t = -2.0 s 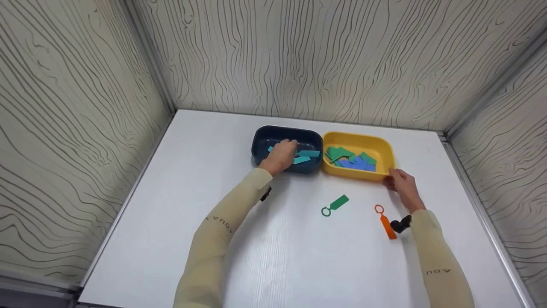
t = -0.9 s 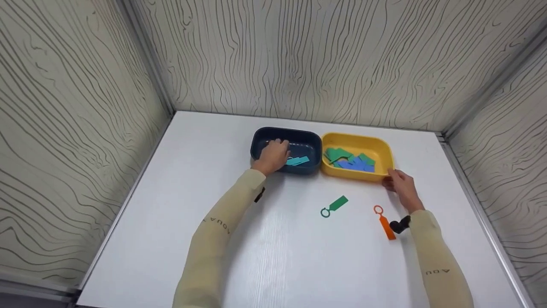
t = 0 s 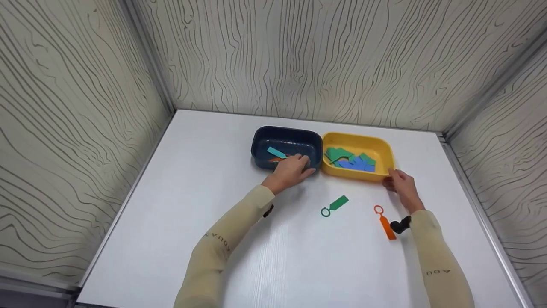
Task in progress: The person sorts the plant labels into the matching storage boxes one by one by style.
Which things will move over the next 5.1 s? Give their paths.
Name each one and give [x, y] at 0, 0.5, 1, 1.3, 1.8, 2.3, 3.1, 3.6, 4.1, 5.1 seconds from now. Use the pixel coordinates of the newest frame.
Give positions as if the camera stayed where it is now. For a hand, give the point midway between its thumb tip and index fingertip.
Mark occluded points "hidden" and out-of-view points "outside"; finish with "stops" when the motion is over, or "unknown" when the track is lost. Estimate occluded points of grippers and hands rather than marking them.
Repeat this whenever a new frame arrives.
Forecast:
green plant label: [336, 205] [336, 205] [336, 205] [336, 205] [337, 206] [338, 213] [339, 213] [340, 214] [340, 213] [311, 165]
left hand: [317, 176] [330, 192] [336, 214] [334, 217] [332, 216] [329, 214] [332, 216] [332, 214] [334, 215] [310, 170]

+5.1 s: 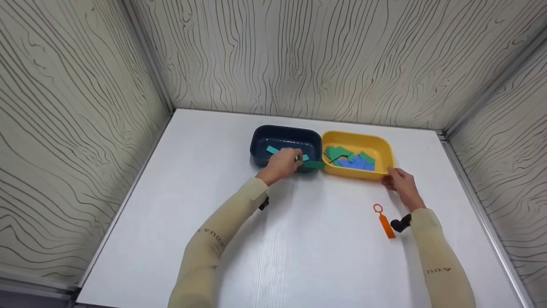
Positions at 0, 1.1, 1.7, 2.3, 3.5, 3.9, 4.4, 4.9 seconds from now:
green plant label: [310, 164] [294, 145] [288, 157] [284, 158] stops
left hand: [309, 169] [294, 149] [295, 153] [332, 176] [376, 218] [382, 217] [380, 218] [375, 218]

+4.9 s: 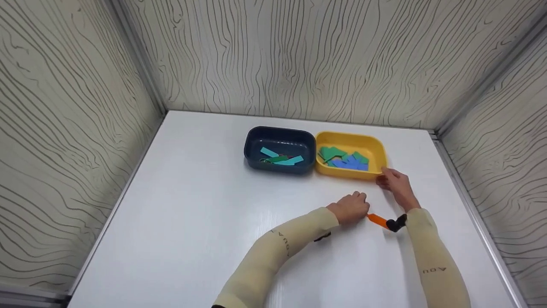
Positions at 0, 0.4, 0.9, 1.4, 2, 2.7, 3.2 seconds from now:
orange plant label: [376, 220] [377, 212] [370, 202] [352, 176] [307, 150] [293, 149] [290, 159]
left hand: [370, 218] [371, 218] [367, 209] [344, 183] [304, 157] [292, 154] [287, 154]

